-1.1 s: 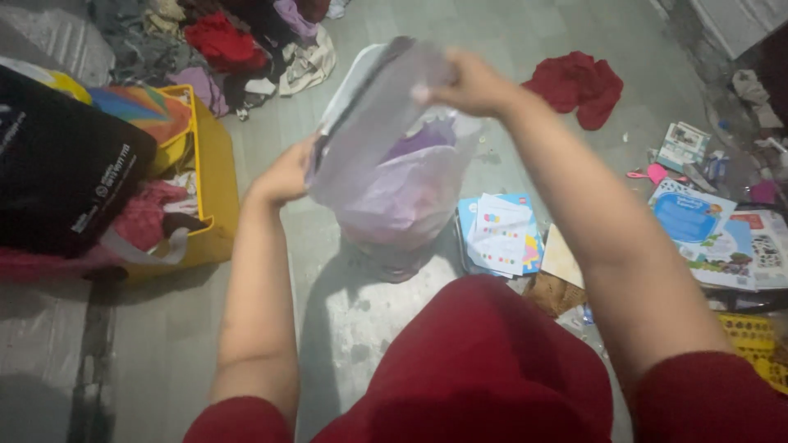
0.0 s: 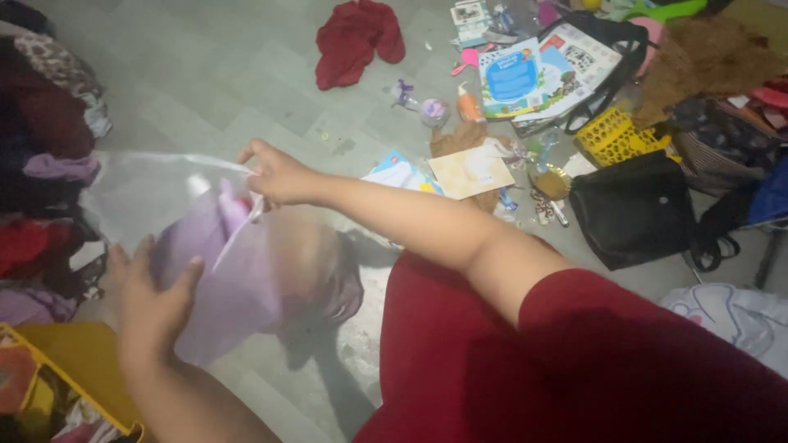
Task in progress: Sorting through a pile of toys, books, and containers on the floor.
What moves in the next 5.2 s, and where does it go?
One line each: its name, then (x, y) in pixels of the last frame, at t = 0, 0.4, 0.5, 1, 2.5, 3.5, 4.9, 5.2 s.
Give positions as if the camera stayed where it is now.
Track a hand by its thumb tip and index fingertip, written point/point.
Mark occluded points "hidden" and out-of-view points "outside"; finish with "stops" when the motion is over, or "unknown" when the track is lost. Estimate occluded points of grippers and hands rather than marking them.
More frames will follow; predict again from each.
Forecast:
large translucent plastic bag: (222, 258) (267, 222) stops
translucent pouch with dark edge: (209, 277) (215, 252) stops
blue Tahukah Kamu book: (511, 78) (511, 78) (511, 78) (511, 78) (466, 105) (455, 151) hidden hidden
Cerita Bunda storybook: (550, 76) (550, 76) (550, 76) (550, 76) (506, 82) (469, 113) (431, 80) (441, 86)
yellow Baby Book: (582, 62) (582, 62) (582, 62) (582, 62) (582, 62) (512, 115) (443, 130) (450, 155)
left hand: (197, 263)/(146, 237) (278, 188)/(255, 169) (302, 176)/(288, 159) (424, 213)/(425, 202) (454, 151)/(450, 148) (442, 154)/(437, 149) (407, 156)/(424, 156) (392, 142)/(415, 139)
right hand: (249, 184)/(243, 162) (321, 179)/(314, 157) (367, 170)/(364, 167) (508, 167)/(519, 153) (499, 149)/(501, 135) (541, 140)/(569, 108) (475, 192)/(454, 164) (485, 154)/(485, 144)

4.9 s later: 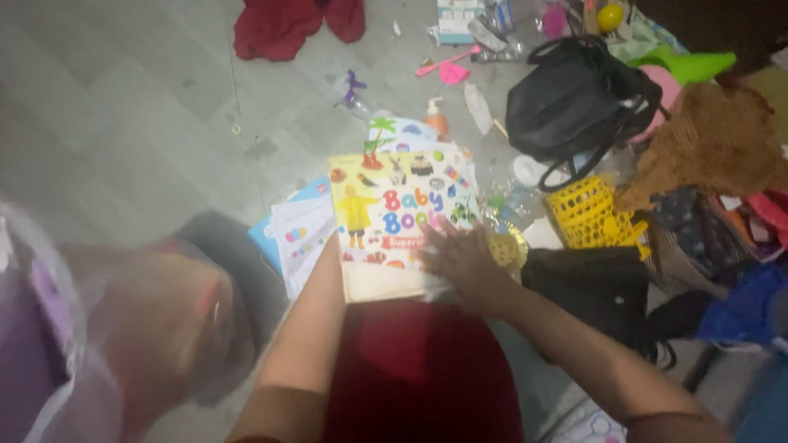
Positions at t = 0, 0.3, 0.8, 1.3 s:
Cerita Bunda storybook: (406, 138) (418, 160) (429, 149) hidden
yellow Baby Book: (404, 224) (409, 246) (420, 228) (426, 354)
left hand: (362, 209)/(386, 207) (347, 188)/(379, 184) (360, 191)/(376, 179) (392, 284)/(389, 271)
right hand: (434, 291)/(414, 252) (459, 234)/(464, 212) (472, 224)/(466, 213) (484, 329)/(474, 308)

